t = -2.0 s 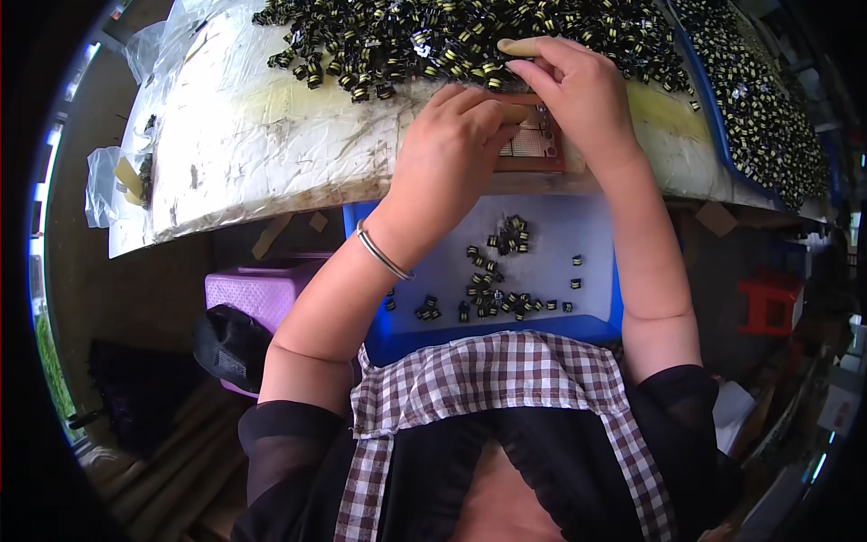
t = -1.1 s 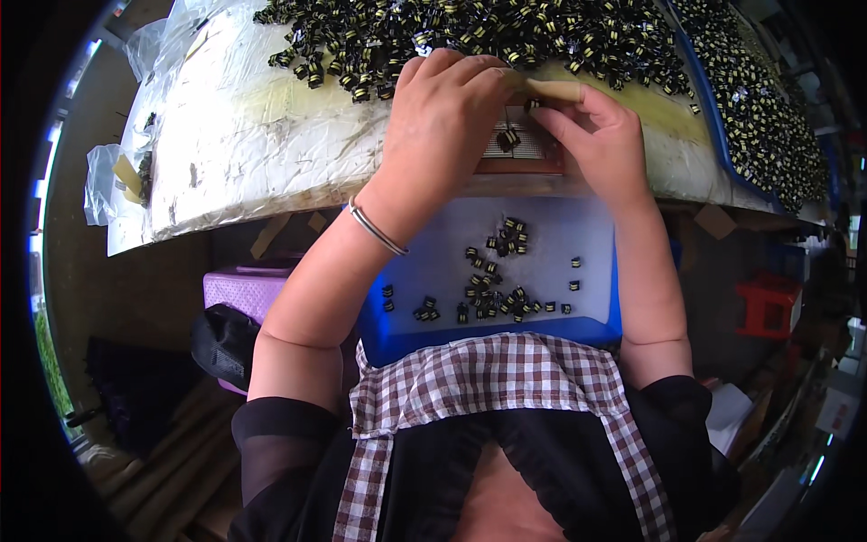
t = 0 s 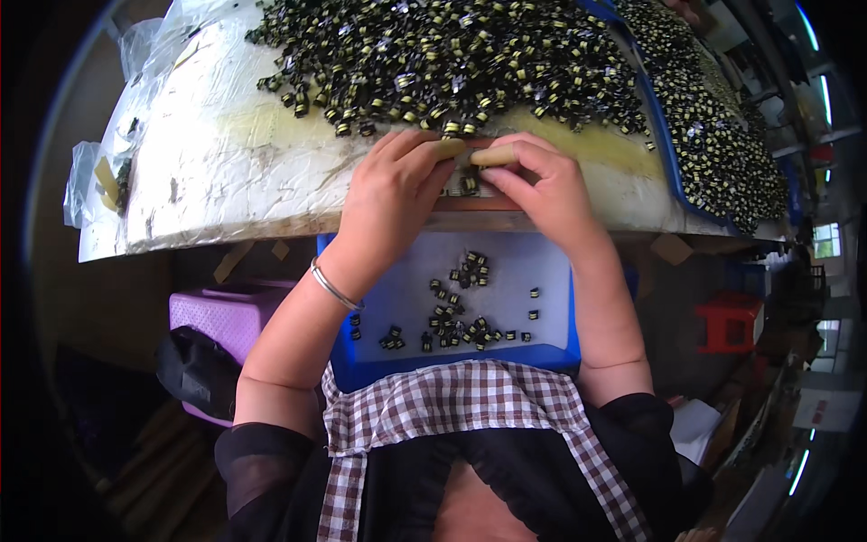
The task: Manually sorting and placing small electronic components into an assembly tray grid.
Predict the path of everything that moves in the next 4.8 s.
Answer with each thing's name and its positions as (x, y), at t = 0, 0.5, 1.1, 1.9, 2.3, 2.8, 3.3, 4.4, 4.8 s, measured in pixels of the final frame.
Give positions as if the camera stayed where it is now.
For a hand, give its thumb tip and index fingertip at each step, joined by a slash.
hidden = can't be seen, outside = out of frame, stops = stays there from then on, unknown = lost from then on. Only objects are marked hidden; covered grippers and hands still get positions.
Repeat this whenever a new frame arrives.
small black and yellow component: (473, 169) (449, 187) (449, 187) hidden hidden hidden hidden hidden hidden
small black and yellow component: (469, 129) (456, 133) (503, 154) (496, 154) (499, 156) (470, 165) hidden hidden hidden
small black and yellow component: hidden hidden hidden hidden hidden (459, 136) (475, 137) (477, 162) (480, 164)
left hand: (447, 165)/(450, 147) (431, 164)/(431, 143) (471, 181)/(473, 167) (475, 173)/(474, 162) (472, 174)/(472, 162) (440, 159)/(432, 144) (439, 165)/(432, 154) (432, 135)/(437, 115) (443, 151)/(432, 146)
right hand: (489, 174)/(479, 160) (462, 150)/(464, 135) (502, 155)/(503, 139) (503, 159)/(497, 140) (498, 164)/(494, 144) (481, 174)/(476, 156) (478, 149)/(477, 126) (483, 169)/(477, 152) (487, 171)/(478, 158)

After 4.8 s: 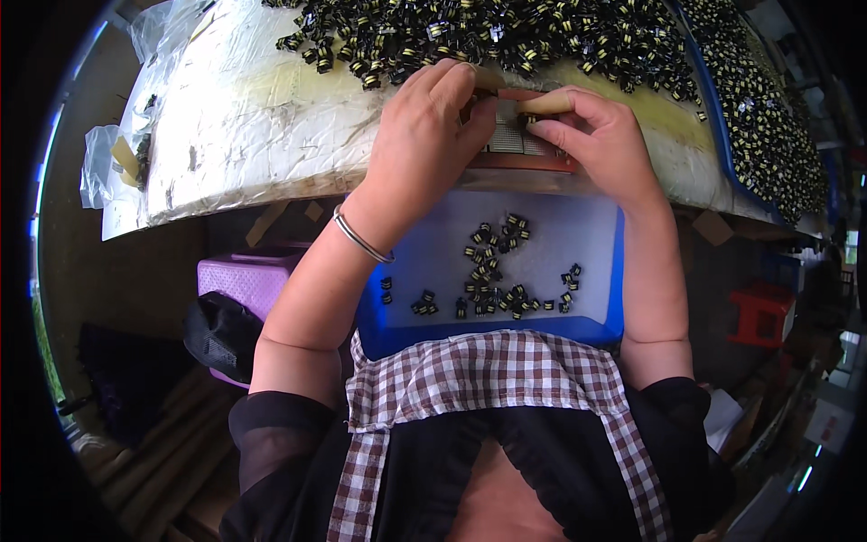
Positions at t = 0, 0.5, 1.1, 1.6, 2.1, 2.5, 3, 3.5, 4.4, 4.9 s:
small black and yellow component: (528, 119) (527, 128) (527, 279) hidden hidden hidden hidden hidden hidden hidden
small black and yellow component: hidden hidden (543, 98) (524, 113) (525, 125) (509, 126) hidden hidden hidden hidden
small black and yellow component: hidden hidden hidden hidden hidden hidden (523, 75) (539, 87) (508, 123) (504, 120)
left hand: (487, 103)/(475, 97) (498, 118)/(502, 99) (527, 134)/(518, 123) (480, 94)/(478, 84) (478, 101)/(499, 75) (480, 117)/(482, 105) (494, 110)/(493, 92) (519, 135)/(516, 121) (504, 103)/(507, 86) (488, 111)/(465, 109)
right hand: (535, 127)/(525, 114) (532, 128)/(526, 115) (541, 112)/(550, 97) (532, 123)/(524, 99) (533, 133)/(525, 113) (518, 137)/(521, 121) (525, 85)/(529, 63) (535, 94)/(541, 76) (522, 133)/(523, 118) (519, 127)/(518, 111)

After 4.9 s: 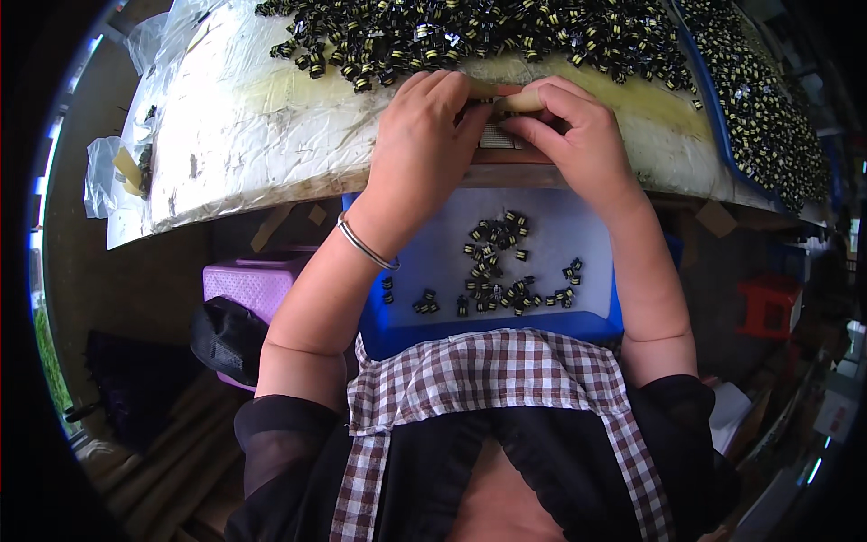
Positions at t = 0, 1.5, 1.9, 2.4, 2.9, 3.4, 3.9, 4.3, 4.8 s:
small black and yellow component: hidden (541, 102) (508, 120) (526, 158) hidden hidden hidden hidden hidden
small black and yellow component: hidden hidden hidden (473, 91) (491, 121) (509, 152) stops
small black and yellow component: hidden hidden hidden hidden (547, 75) (516, 117) (512, 122) (534, 130) (534, 130)
left hand: (481, 107)/(459, 106) (517, 125)/(518, 114) (384, 80)/(381, 71) (468, 99)/(471, 80) (516, 126)/(519, 115) (398, 82)/(378, 83) (428, 94)/(427, 77) (509, 125)/(517, 108) (512, 123)/(513, 114)
right hand: (513, 122)/(512, 106) (541, 104)/(544, 91) (513, 126)/(510, 109) (534, 45)/(536, 37) (548, 83)/(550, 60) (524, 124)/(514, 107) (526, 105)/(516, 94) (529, 62)/(540, 52) (537, 102)/(533, 81)

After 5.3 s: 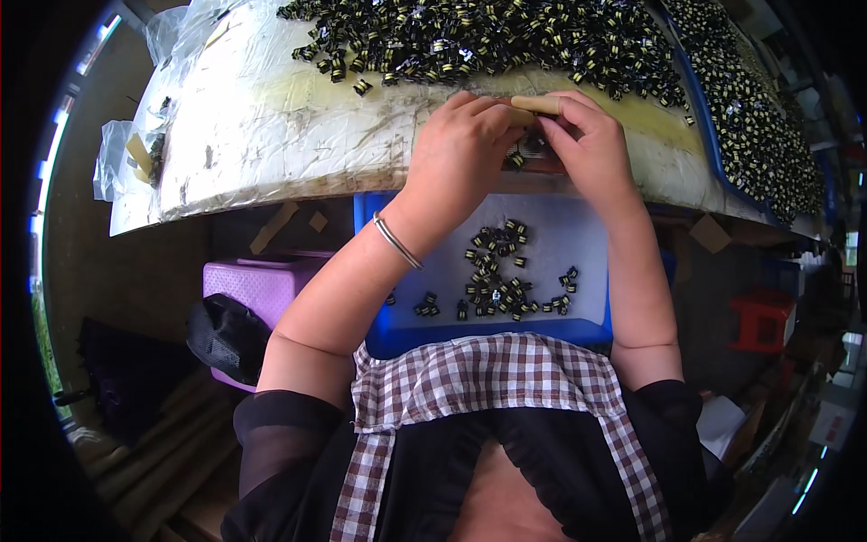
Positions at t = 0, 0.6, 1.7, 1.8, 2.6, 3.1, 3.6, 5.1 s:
small black and yellow component: (538, 115) (520, 130) hidden hidden hidden hidden hidden hidden
small black and yellow component: (362, 87) (366, 90) (528, 125) (525, 126) hidden hidden hidden hidden
small black and yellow component: hidden hidden (546, 85) (541, 89) (521, 128) (518, 127) hidden hidden
small black and yellow component: hidden hidden (399, 83) (399, 83) (399, 83) (397, 82) (414, 95) hidden
small black and yellow component: hidden hidden hidden hidden hidden (563, 73) (556, 83) (537, 111)
left hand: (514, 133)/(512, 123) (377, 93)/(370, 86) (514, 133)/(521, 117) (513, 138)/(518, 124) (495, 111)/(482, 112) (414, 86)/(400, 84) (426, 100)/(425, 94) (521, 136)/(519, 120)
right hand: (543, 118)/(532, 100) (527, 135)/(520, 122) (545, 87)/(550, 73) (545, 88)/(547, 71) (530, 132)/(525, 115) (526, 137)/(520, 126) (554, 92)/(568, 82) (544, 116)/(541, 101)

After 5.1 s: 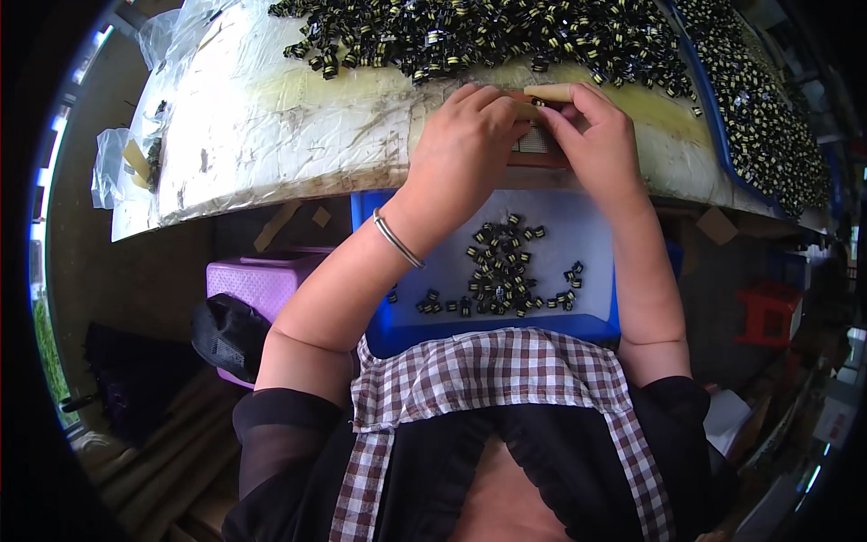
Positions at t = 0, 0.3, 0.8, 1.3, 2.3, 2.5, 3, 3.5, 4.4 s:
small black and yellow component: (539, 103) (538, 103) (521, 120) (506, 190) hidden hidden hidden hidden hidden
small black and yellow component: (539, 65) (539, 65) (539, 65) (547, 75) (546, 106) (517, 119) (517, 133) (521, 128) hidden
small black and yellow component: hidden hidden hidden hidden (522, 121) (485, 83) stops
left hand: (523, 130)/(521, 113) (525, 132)/(519, 123) (452, 78)/(451, 63) (487, 117)/(478, 107) (524, 128)/(513, 117) (459, 85)/(441, 88) (467, 112)/(466, 90) (451, 106)/(450, 90) (520, 127)/(516, 117)
right hand: (546, 108)/(543, 92) (544, 114)/(538, 98) (527, 131)/(522, 114) (542, 78)/(547, 64) (543, 116)/(543, 97) (526, 128)/(521, 111) (519, 125)/(516, 107) (528, 135)/(522, 109) (552, 107)/(551, 91)

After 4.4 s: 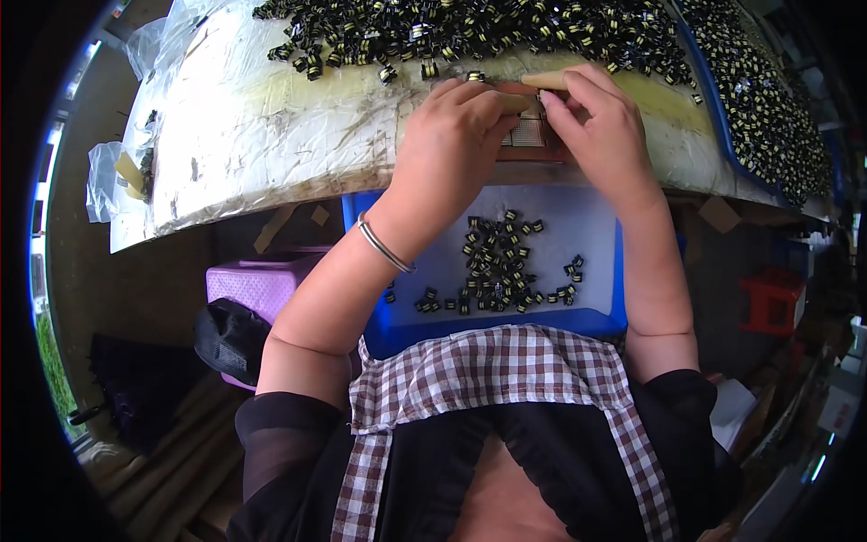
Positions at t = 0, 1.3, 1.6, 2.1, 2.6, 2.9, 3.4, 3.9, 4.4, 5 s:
small black and yellow component: (542, 92) (536, 97) (531, 96) (529, 104) (528, 103) (518, 105) (508, 116) (524, 138) hidden hidden
left hand: (513, 121)/(508, 110) (511, 121)/(522, 105) (512, 124)/(520, 106) (512, 132)/(521, 115) (510, 133)/(516, 116) (475, 89)/(479, 75) (482, 107)/(485, 90) (501, 121)/(504, 103) (514, 123)/(518, 107) (520, 121)/(528, 103)
right hand: (546, 98)/(544, 82) (538, 102)/(535, 84) (537, 103)/(533, 84) (535, 114)/(529, 90) (532, 110)/(533, 92) (527, 114)/(523, 94) (523, 126)/(518, 110) (579, 78)/(574, 71) (608, 73)/(619, 65) (544, 103)/(538, 82)

